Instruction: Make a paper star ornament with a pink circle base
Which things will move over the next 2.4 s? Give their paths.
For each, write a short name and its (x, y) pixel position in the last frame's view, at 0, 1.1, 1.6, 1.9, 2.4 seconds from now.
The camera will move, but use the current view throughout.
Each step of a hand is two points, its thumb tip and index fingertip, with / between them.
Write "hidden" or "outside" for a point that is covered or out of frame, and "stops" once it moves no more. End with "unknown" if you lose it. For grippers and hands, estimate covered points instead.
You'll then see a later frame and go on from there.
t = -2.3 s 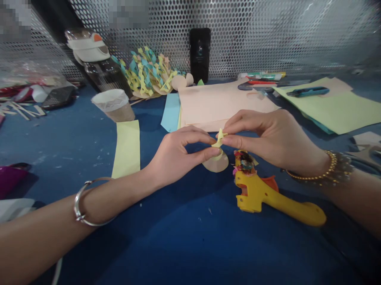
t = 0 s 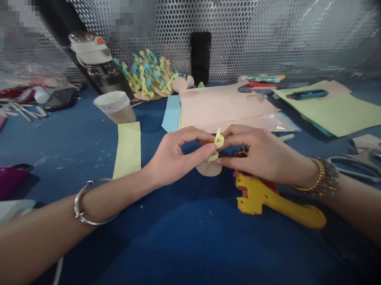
left hand: (216, 148)/(218, 146) (213, 137)/(214, 131) (209, 132)/(212, 132) (208, 130)/(210, 135) (208, 127)/(209, 134)
right hand: (216, 162)/(214, 155) (215, 148)/(212, 146) (214, 147)/(212, 148) (213, 148)/(210, 150) (213, 149)/(210, 152)

